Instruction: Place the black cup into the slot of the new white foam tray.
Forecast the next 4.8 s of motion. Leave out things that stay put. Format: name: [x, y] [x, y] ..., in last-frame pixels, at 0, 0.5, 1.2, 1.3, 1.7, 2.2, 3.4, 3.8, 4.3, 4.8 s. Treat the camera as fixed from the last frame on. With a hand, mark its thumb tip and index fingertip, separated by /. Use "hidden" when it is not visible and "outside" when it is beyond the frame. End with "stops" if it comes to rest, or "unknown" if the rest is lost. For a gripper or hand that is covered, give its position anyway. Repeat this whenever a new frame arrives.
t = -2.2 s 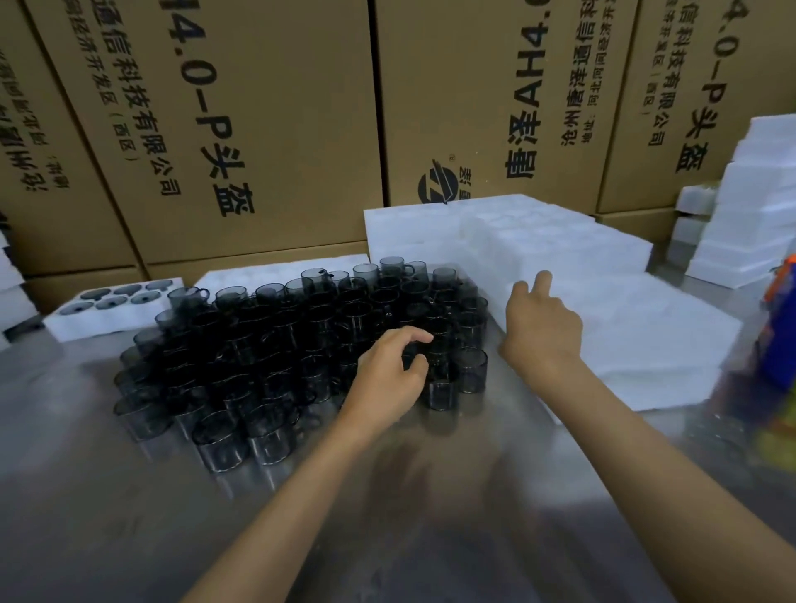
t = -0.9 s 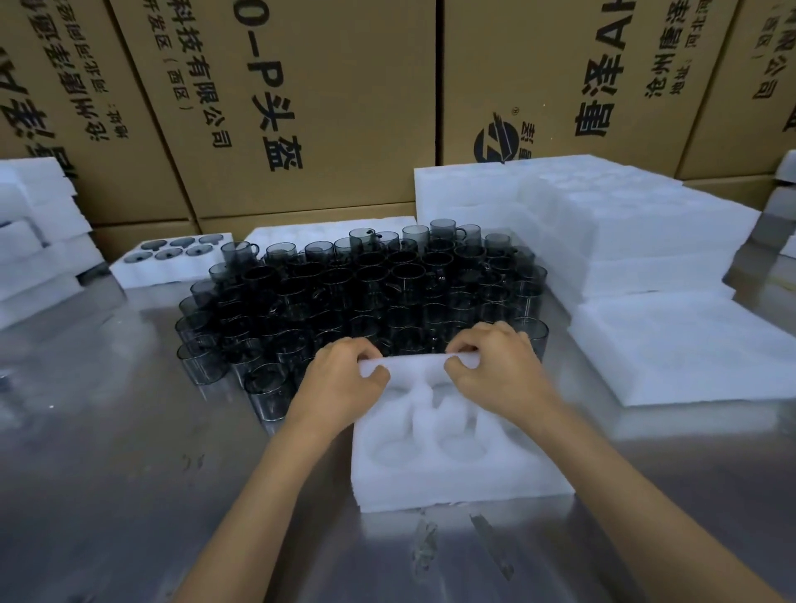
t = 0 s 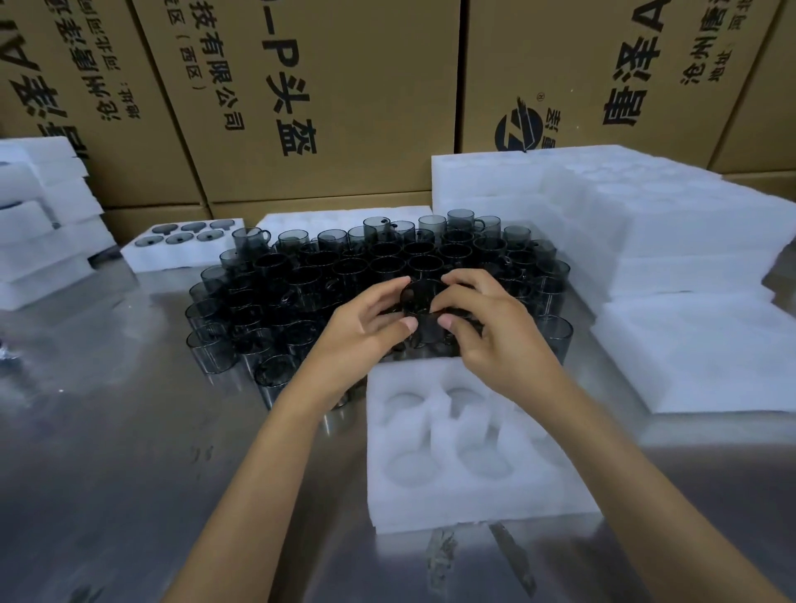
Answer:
black glass cup: [425, 311] [422, 315] [393, 383] [395, 386] [395, 373] [393, 384] [407, 378] stops
black glass cup: hidden hidden hidden hidden hidden hidden [429, 315] [447, 300] [480, 321] [464, 358]
left hand: [412, 324]/[412, 277] [414, 348]/[410, 292] [381, 409]/[397, 360] [385, 413]/[399, 364] [388, 380]/[398, 345] [384, 371]/[390, 354] [440, 347]/[402, 268] [452, 336]/[423, 298] [470, 369]/[453, 322] [459, 411]/[459, 329]
right hand: [448, 319]/[431, 313] [437, 345]/[436, 294] [403, 410]/[404, 363] [405, 415]/[407, 367] [403, 392]/[407, 357] [404, 394]/[408, 374] [468, 319]/[449, 320] [436, 326]/[454, 275] [478, 351]/[467, 291] [465, 388]/[459, 335]

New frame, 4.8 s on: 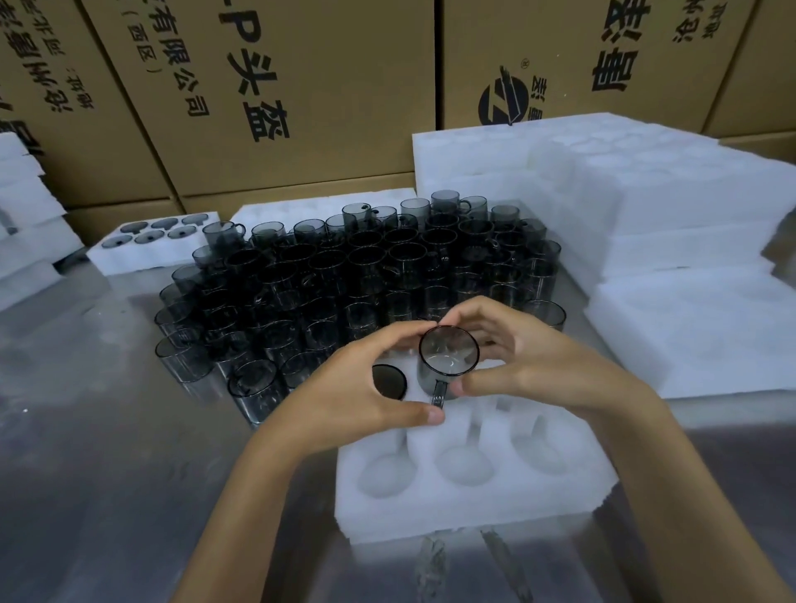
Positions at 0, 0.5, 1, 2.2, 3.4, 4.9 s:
white foam tray: [473, 448] [473, 448] [473, 448] [473, 448] [473, 448] [444, 418]
black glass cup: [448, 359] [445, 371] [447, 382] [426, 369] stops
black glass cup: hidden hidden hidden [452, 321] [484, 359] [478, 345]
left hand: [445, 416]/[442, 325] [434, 420]/[442, 328] [436, 407]/[440, 350] [413, 333]/[428, 316] [467, 379]/[464, 336] [433, 397]/[444, 352]
right hand: [450, 391]/[442, 332] [446, 377]/[444, 341] [450, 380]/[441, 348] [450, 344]/[469, 317] [487, 330]/[478, 330] [537, 348]/[555, 339]

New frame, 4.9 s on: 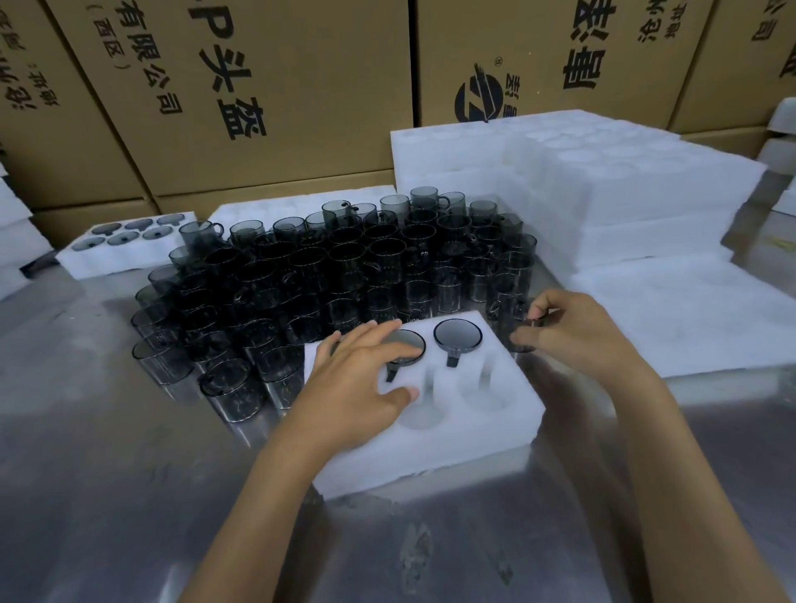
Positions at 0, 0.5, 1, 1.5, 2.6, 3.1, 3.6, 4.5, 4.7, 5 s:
black glass cup: [520, 326] [481, 291] [490, 367] [489, 379] [486, 385] stops
black glass cup: hidden hidden hidden hidden [518, 313] [479, 291] [415, 338] [417, 393] [417, 395] [417, 406]
left hand: [414, 388]/[424, 344] [416, 348]/[410, 301] [470, 383]/[481, 330] [462, 368]/[473, 343] [465, 382]/[475, 356] [443, 352]/[446, 289] [413, 372]/[410, 316] [415, 427]/[428, 362] [418, 399]/[429, 353] [425, 421]/[428, 348]
right hand: [514, 337]/[531, 328] [458, 320]/[492, 235] [469, 390]/[476, 334] [494, 358]/[476, 344] [510, 316]/[522, 314] [452, 294]/[471, 262] [448, 287]/[438, 312] [429, 352]/[429, 352] [429, 346]/[430, 351] [426, 385]/[423, 352]

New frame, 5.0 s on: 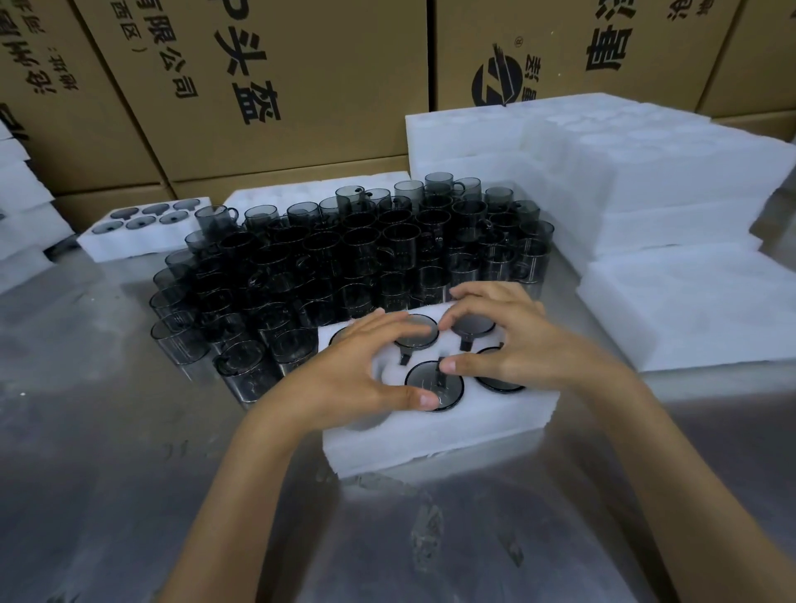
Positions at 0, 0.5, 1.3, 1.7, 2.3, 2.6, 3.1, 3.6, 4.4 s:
white foam tray: [435, 389] [435, 389] [452, 370] [449, 361] [458, 361] stops
black glass cup: [434, 385] [446, 357] stops
black glass cup: [295, 351] [295, 351] [302, 362] [303, 363] [390, 309] [384, 347] [390, 359] [391, 368] [382, 370]
left hand: [439, 404]/[442, 333] [403, 354]/[399, 316] [312, 349]/[309, 344] [324, 361]/[314, 356] [438, 328]/[398, 279] [379, 295]/[385, 302] [391, 311]/[393, 312] [390, 325]/[394, 310] [308, 340]/[290, 324]
right hand: [440, 369]/[437, 336] [442, 368]/[434, 303] [466, 343]/[459, 304] [455, 339]/[461, 304] [410, 339]/[416, 289] [381, 379]/[402, 335] [392, 384]/[416, 354] [403, 347]/[402, 331] [398, 365]/[400, 341]

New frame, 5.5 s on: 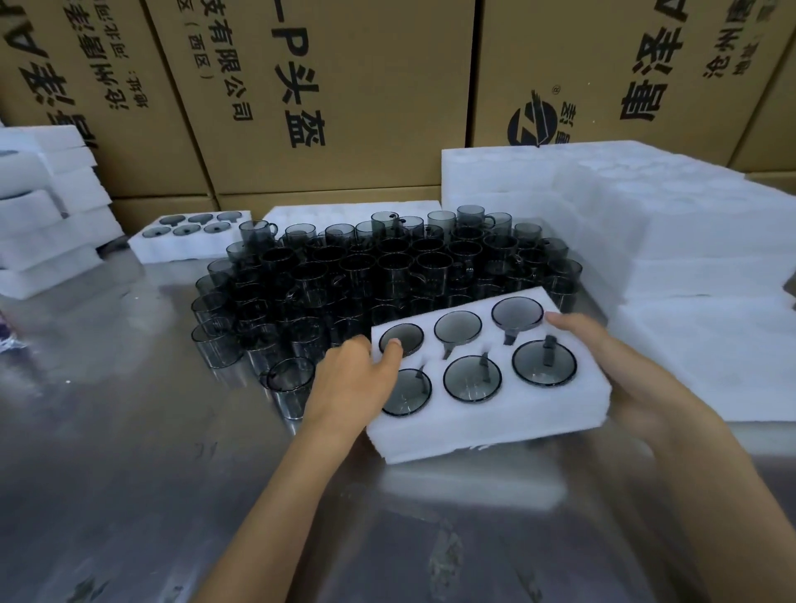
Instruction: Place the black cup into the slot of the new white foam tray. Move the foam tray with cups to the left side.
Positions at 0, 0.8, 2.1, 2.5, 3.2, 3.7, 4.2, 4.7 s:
white foam tray: [485, 375] [313, 186] [196, 205] [186, 211] stops
white foam tray: [715, 356] [715, 356] [715, 356] [715, 356] [775, 380] [528, 424] [457, 409] [457, 409]
black glass cup: [294, 388] [294, 388] [294, 388] [294, 388] [294, 388] [294, 388] [311, 385] [379, 297]
left hand: [393, 337]/[369, 376] [340, 188]/[324, 173] [230, 185]/[229, 186] [422, 192]/[423, 192] [523, 369]/[543, 368] [402, 327]/[416, 326] [266, 305]/[289, 293] [357, 295]/[353, 261]
right hand: [540, 318]/[520, 335] [433, 178]/[427, 196] [409, 149]/[398, 145] [461, 193]/[447, 195] [612, 346]/[642, 341] [392, 380]/[424, 389] [295, 394]/[312, 387] [388, 323]/[385, 318]

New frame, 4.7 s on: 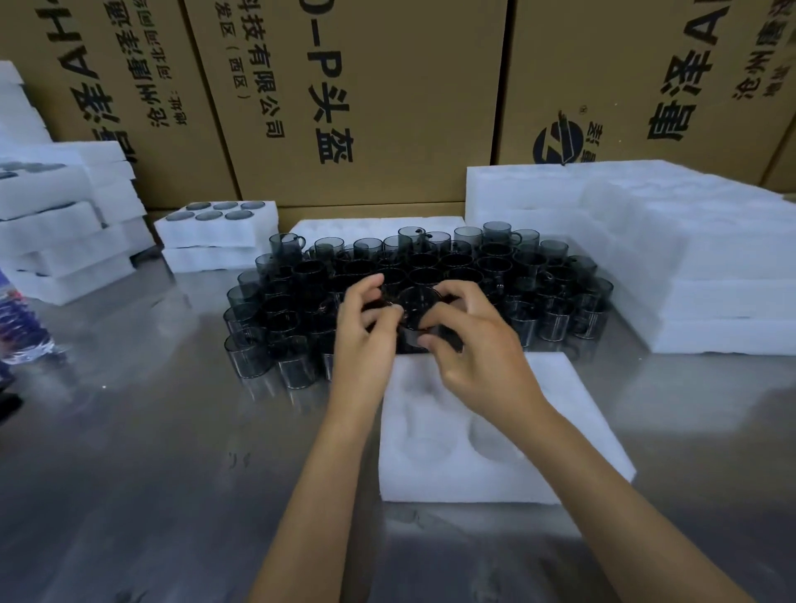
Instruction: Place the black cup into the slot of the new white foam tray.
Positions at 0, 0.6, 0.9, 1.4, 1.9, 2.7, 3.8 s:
black glass cup: [414, 311] [471, 328] [465, 335] [434, 347] [424, 363] [424, 376] [424, 376]
left hand: [395, 309]/[392, 275] [448, 339]/[452, 319] [461, 362]/[452, 307] [454, 370]/[437, 316] [443, 383]/[427, 337] [357, 326]/[362, 300] [342, 314]/[338, 315]
right hand: [424, 337]/[421, 332] [479, 350]/[494, 336] [474, 360]/[484, 329] [462, 369]/[451, 322] [450, 374]/[437, 336] [456, 375]/[435, 346] [456, 377]/[435, 346]

